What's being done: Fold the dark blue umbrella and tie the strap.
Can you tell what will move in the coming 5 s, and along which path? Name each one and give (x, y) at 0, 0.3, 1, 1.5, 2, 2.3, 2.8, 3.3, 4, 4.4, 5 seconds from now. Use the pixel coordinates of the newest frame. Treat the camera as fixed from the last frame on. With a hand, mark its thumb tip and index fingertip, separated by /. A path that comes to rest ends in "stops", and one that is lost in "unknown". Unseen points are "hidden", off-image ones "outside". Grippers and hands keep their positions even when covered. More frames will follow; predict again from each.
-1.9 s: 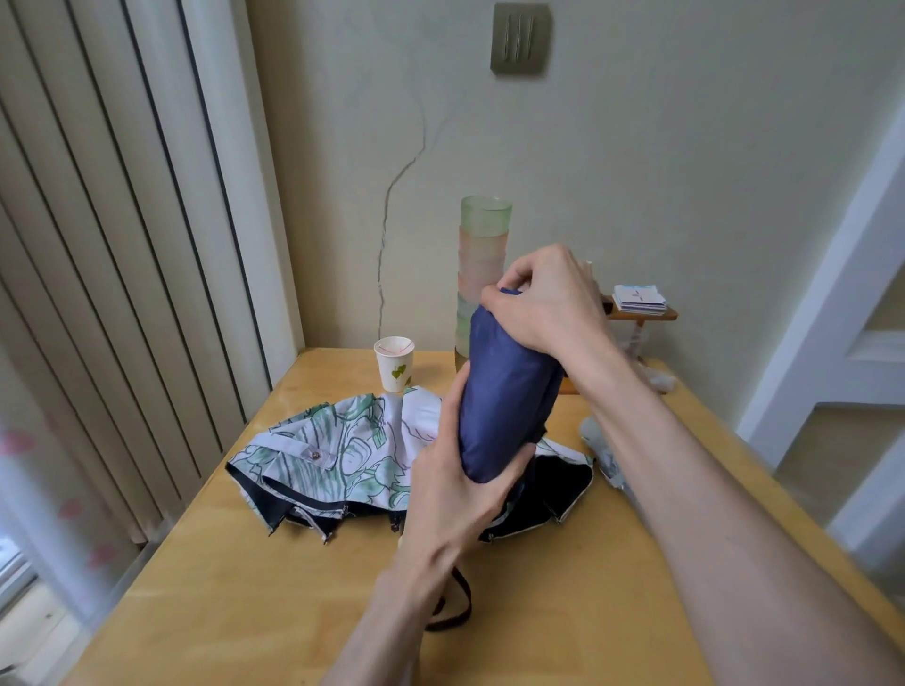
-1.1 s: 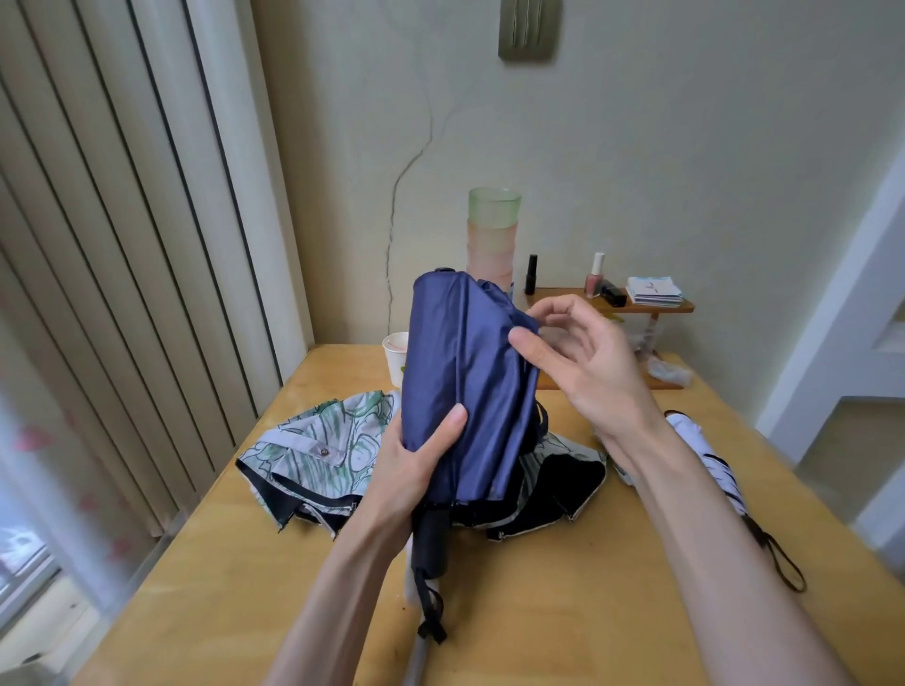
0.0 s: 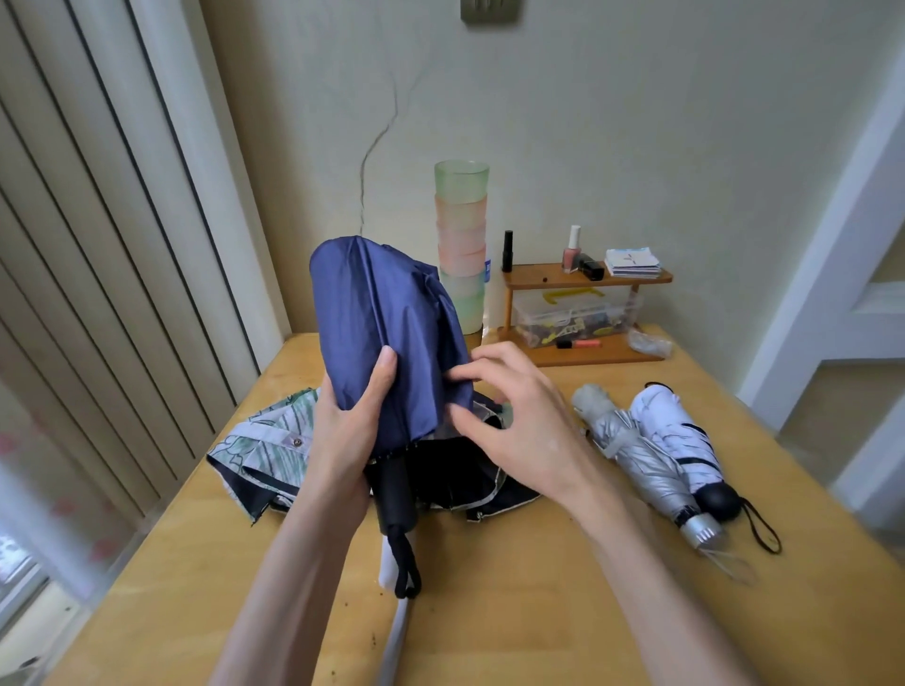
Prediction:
dark blue folding umbrella: (387, 356) (391, 362) (404, 368) (408, 391) (391, 387) (373, 359) (350, 348) (407, 382) (421, 387) (429, 387) (411, 386)
left hand: (396, 349)/(381, 346) (399, 353)/(385, 352) (425, 378)/(389, 356) (426, 426)/(390, 384) (401, 412)/(369, 380) (390, 391)/(348, 351) (367, 384)/(324, 341) (406, 434)/(381, 359) (414, 430)/(396, 353) (421, 430)/(405, 352) (393, 431)/(376, 350)
right hand: (452, 412)/(450, 376) (485, 385)/(486, 383) (536, 397)/(528, 349) (577, 454)/(567, 361) (562, 403)/(547, 367) (548, 391)/(540, 340) (499, 414)/(488, 364) (472, 366)/(468, 329) (510, 345)/(512, 391) (503, 384)/(481, 363) (544, 351)/(528, 357)

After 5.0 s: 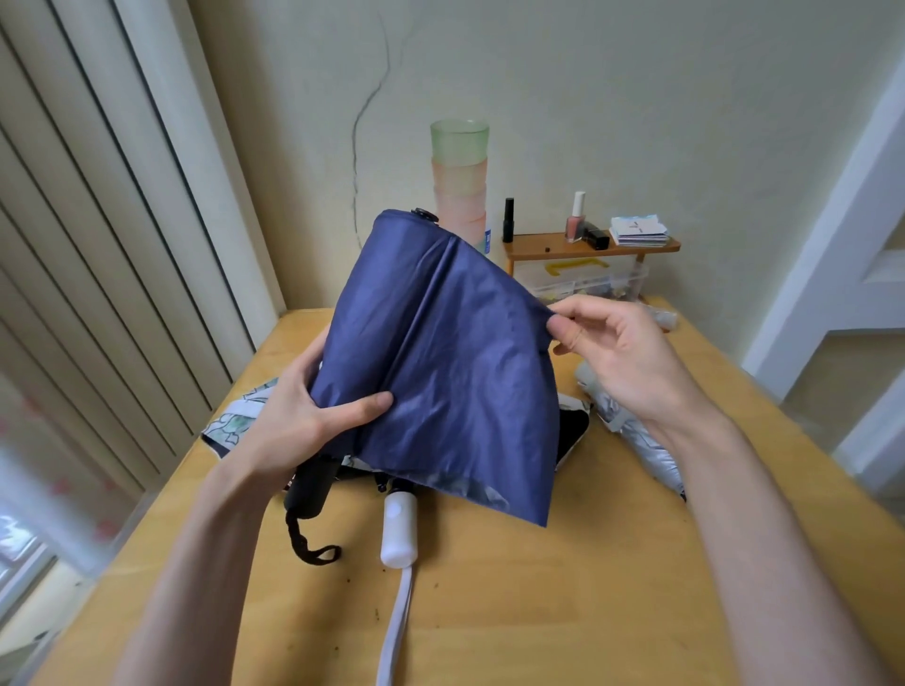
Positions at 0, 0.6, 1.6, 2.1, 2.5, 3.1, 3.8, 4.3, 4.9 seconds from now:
dark blue folding umbrella: (410, 359) (408, 366) (403, 365) (404, 359) (400, 352) (386, 329) (387, 339) stops
left hand: (392, 406)/(372, 322) (383, 417)/(367, 329) (375, 416)/(355, 319) (376, 414)/(355, 313) (377, 410)/(353, 310) (385, 387)/(341, 305) (368, 404)/(340, 319) (374, 405)/(342, 323) (364, 404)/(339, 323)
right hand: (550, 321)/(534, 326) (544, 335)/(531, 335) (544, 373)/(542, 363) (542, 350)/(527, 381) (546, 349)/(556, 334) (546, 305)/(545, 301) (526, 336)/(527, 322) (537, 342)/(532, 347) (549, 344)/(577, 330)

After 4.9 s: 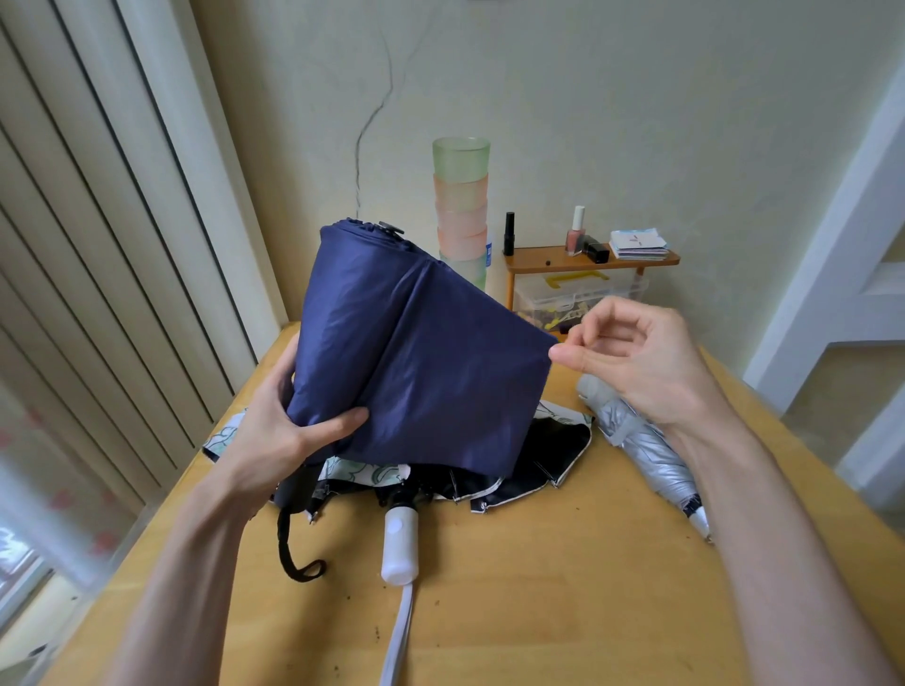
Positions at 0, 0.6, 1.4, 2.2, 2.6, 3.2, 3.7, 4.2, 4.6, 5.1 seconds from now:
dark blue folding umbrella: (385, 356) (375, 349) (380, 354) (428, 369) (406, 365) (430, 358) (457, 341) (471, 342) (450, 355) (441, 355)
left hand: (365, 419)/(341, 338) (368, 414)/(336, 338) (365, 416)/(338, 339) (420, 431)/(387, 331) (471, 409)/(459, 411) (463, 431)/(452, 430) (413, 385)/(401, 334) (497, 395)/(432, 298) (474, 384)/(439, 335) (444, 356)/(437, 383)
right hand: (550, 360)/(578, 346) (539, 320)/(531, 324) (533, 351)/(533, 341) (532, 264)/(525, 231) (348, 242)/(333, 227) (435, 243)/(450, 238) (473, 210)/(492, 222) (464, 219)/(480, 228) (418, 224)/(430, 218) (455, 273)/(472, 241)

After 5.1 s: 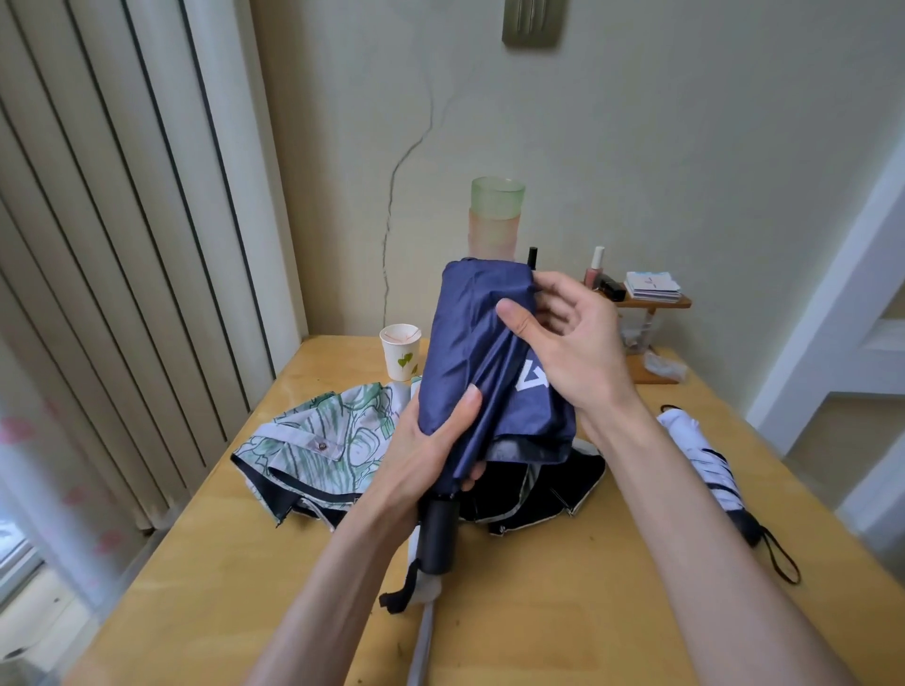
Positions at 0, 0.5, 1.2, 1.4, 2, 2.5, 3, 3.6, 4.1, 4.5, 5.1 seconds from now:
dark blue folding umbrella: (481, 382) (464, 379) (450, 400) (450, 401) (465, 414) (470, 419) (473, 422) (474, 423) (473, 425) (458, 400) (439, 368)
left hand: (487, 383)/(472, 407) (471, 408)/(457, 393) (455, 453)/(428, 384) (452, 461)/(429, 390) (457, 473)/(442, 400) (464, 478)/(450, 406) (462, 470)/(450, 413) (464, 480)/(453, 418) (466, 495)/(452, 415) (452, 453)/(435, 411) (437, 398)/(433, 387)
right hand: (500, 307)/(515, 278) (524, 319)/(534, 293) (529, 345)/(533, 341) (538, 346)/(539, 351) (543, 347)/(540, 356) (542, 345)/(538, 350) (538, 349)/(530, 349) (537, 338)/(541, 356) (536, 343)/(537, 348) (530, 344)/(528, 335) (492, 380)/(542, 299)

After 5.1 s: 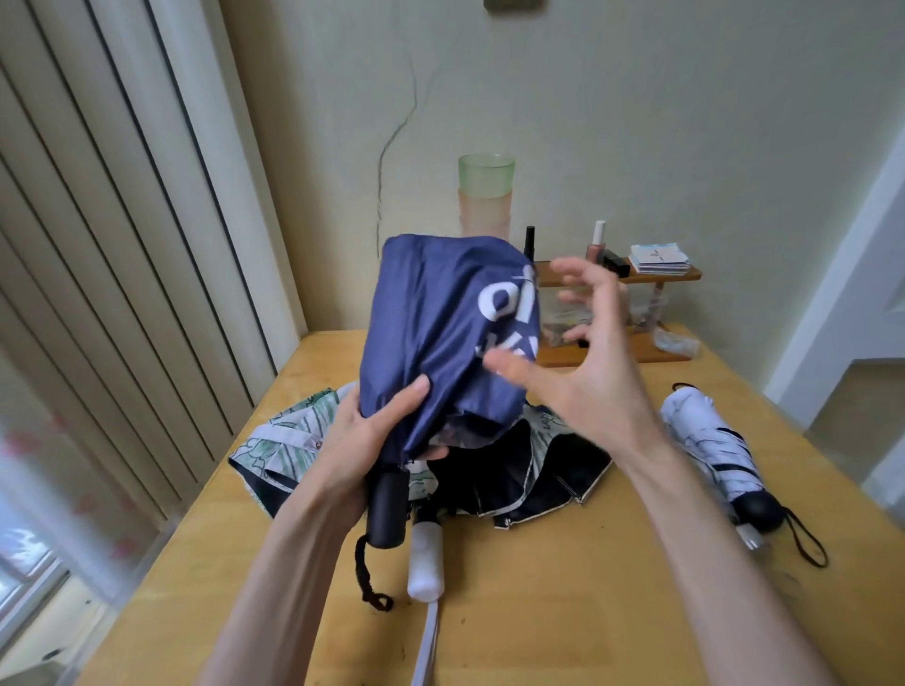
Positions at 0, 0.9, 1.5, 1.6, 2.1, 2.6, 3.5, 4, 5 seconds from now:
dark blue folding umbrella: (430, 359) (379, 339) (384, 339) (386, 342) (420, 394) (391, 383) (432, 362) (429, 364) (457, 380)
left hand: (428, 391)/(425, 379) (392, 370)/(367, 350) (405, 373)/(363, 343) (407, 381)/(366, 347) (414, 445)/(391, 362) (380, 436)/(354, 361) (444, 399)/(401, 350) (437, 399)/(404, 351) (485, 455)/(436, 352)
right hand: (483, 369)/(534, 279) (485, 377)/(495, 327) (528, 339)/(521, 334) (522, 341)/(515, 327) (512, 366)/(515, 368) (522, 358)/(524, 322) (537, 323)/(560, 371) (547, 315)/(546, 356) (544, 298)/(545, 320)

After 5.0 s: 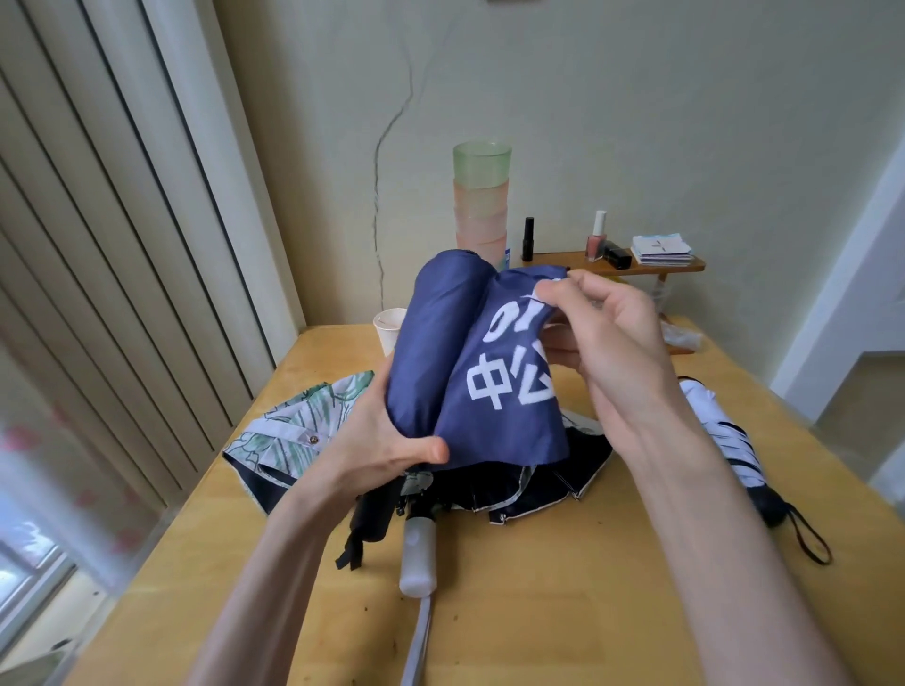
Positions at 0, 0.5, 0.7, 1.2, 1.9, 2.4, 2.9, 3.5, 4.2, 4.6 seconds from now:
dark blue folding umbrella: (447, 373) (477, 380) (478, 389) (492, 411) (458, 406) (447, 413) (449, 420) (453, 414) (445, 401) (471, 424)
left hand: (473, 450)/(428, 345) (499, 446)/(486, 412) (471, 454)/(475, 442) (499, 455)/(492, 413) (450, 450)/(448, 401) (440, 454)/(439, 406) (441, 460)/(446, 405) (446, 461)/(449, 410) (427, 420)/(433, 402) (428, 403)/(445, 420)
right hand: (536, 289)/(536, 311) (561, 286)/(562, 259) (534, 305)/(540, 272) (541, 298)/(563, 304) (530, 318)/(538, 312) (512, 330)/(519, 323) (511, 322)/(511, 327) (519, 306)/(517, 320) (510, 328)/(506, 294) (518, 334)/(513, 317)

